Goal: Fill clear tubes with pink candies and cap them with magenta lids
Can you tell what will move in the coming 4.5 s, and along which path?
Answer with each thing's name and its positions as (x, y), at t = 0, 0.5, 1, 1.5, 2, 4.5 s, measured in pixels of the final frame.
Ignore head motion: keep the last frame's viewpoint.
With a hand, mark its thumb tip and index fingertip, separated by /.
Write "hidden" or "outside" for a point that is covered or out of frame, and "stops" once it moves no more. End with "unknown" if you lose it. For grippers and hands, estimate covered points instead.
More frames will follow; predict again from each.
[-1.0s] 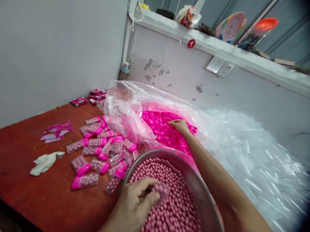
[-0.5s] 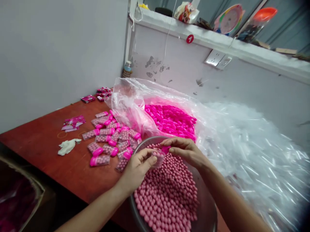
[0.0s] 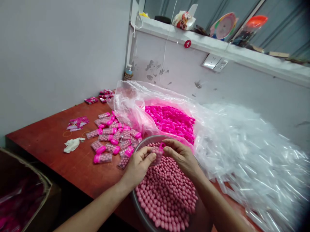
clear candy tube: (156, 155) (157, 155) (159, 160) (156, 165) (158, 165) hidden
magenta lid: (161, 148) (164, 153) (166, 157) (161, 164) (161, 162) hidden
pile of capped candy tubes: (113, 137) (113, 137) (113, 137) (113, 137) (113, 137) (93, 124)
left hand: (157, 153)/(160, 153) (155, 154)/(158, 151) (157, 158)/(162, 155) (157, 165)/(164, 162) (158, 164)/(164, 163) (112, 133)/(108, 121)
right hand: (165, 147)/(163, 142) (166, 154)/(163, 146) (167, 155)/(165, 147) (166, 170)/(159, 159) (167, 168)/(162, 151) (118, 132)/(119, 121)

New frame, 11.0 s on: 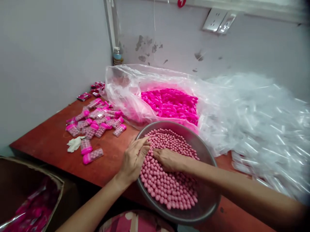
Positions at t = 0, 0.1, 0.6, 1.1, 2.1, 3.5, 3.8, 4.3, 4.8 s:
clear candy tube: (166, 151) (165, 151) (163, 146) (163, 144) (162, 148) (162, 153) (163, 157) (163, 149) (167, 154)
magenta lid: hidden hidden hidden hidden hidden (165, 149) (165, 153) (165, 139) (170, 148)
left hand: (148, 145)/(150, 136) (146, 145)/(150, 137) (161, 151)/(159, 152) (166, 143)/(166, 145) (158, 139)/(161, 136) (157, 149)/(163, 144) (158, 153)/(163, 154) (155, 141)/(159, 134) (160, 150)/(167, 142)
right hand: (160, 162)/(155, 160) (158, 164)/(155, 159) (158, 155)/(157, 149) (166, 155)/(163, 137) (173, 100)/(174, 99) (169, 151)/(157, 138) (169, 155)/(154, 144) (181, 147)/(171, 132) (169, 145)/(159, 143)

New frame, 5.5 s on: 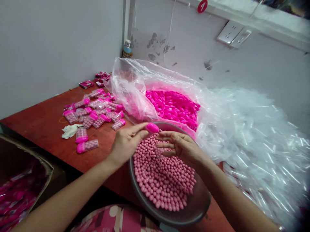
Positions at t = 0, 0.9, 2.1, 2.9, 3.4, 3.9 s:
clear candy tube: (149, 135) (110, 126) stops
magenta lid: (153, 128) (117, 125) stops
clear candy tube: (158, 152) (165, 147) (166, 151) (165, 143) (166, 144) (161, 141)
left hand: (146, 130)/(149, 122) (164, 148)/(170, 147) (162, 154)/(168, 148) (162, 142)/(165, 139) (162, 143)/(166, 140) (156, 135)/(158, 131)
right hand: (170, 134)/(161, 134) (173, 148)/(170, 142) (169, 149)/(164, 143) (187, 110)/(186, 110) (187, 109)/(185, 106) (173, 132)/(172, 130)

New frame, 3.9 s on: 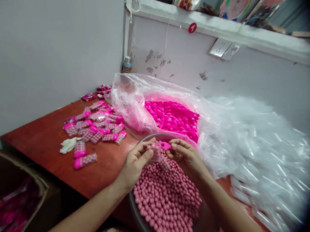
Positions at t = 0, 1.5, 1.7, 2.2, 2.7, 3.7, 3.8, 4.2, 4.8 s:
clear candy tube: (159, 157) (159, 166) (163, 167) (162, 172) (138, 129) (108, 135) stops
magenta lid: (165, 146) (162, 160) (167, 158) (166, 167) (142, 122) (115, 134) stops
clear candy tube: hidden hidden hidden hidden (165, 165) (165, 160) (166, 162) (168, 164) (161, 156)
left hand: (153, 150)/(156, 145) (158, 164)/(166, 157) (160, 161)/(165, 153) (157, 168)/(168, 161) (137, 131)/(136, 118) (162, 161)/(169, 156) (163, 164)/(170, 159) (165, 167)/(170, 161) (161, 156)/(163, 151)
right hand: (172, 145)/(171, 143) (168, 173)/(163, 161) (184, 166)/(177, 154) (168, 166)/(161, 163) (178, 147)/(170, 144) (170, 166)/(168, 153) (173, 168)/(168, 157) (173, 170)/(174, 170) (186, 116)/(183, 117)

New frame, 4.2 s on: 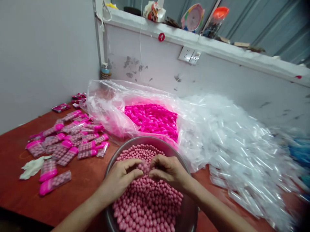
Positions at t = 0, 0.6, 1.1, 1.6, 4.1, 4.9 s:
clear candy tube: (145, 168) (139, 161) (139, 161) (136, 174) hidden hidden
magenta lid: hidden hidden (147, 138) (138, 168) hidden hidden
empty clear tubes: hidden hidden hidden hidden (219, 183) outside
left hand: (141, 171)/(147, 164) (138, 161)/(141, 155) (137, 162)/(143, 161) (135, 174)/(141, 177) outside outside
right hand: (149, 173)/(151, 172) (165, 117)/(163, 118) (150, 142)/(146, 137) (144, 176)/(139, 173) (224, 187)/(218, 186) outside

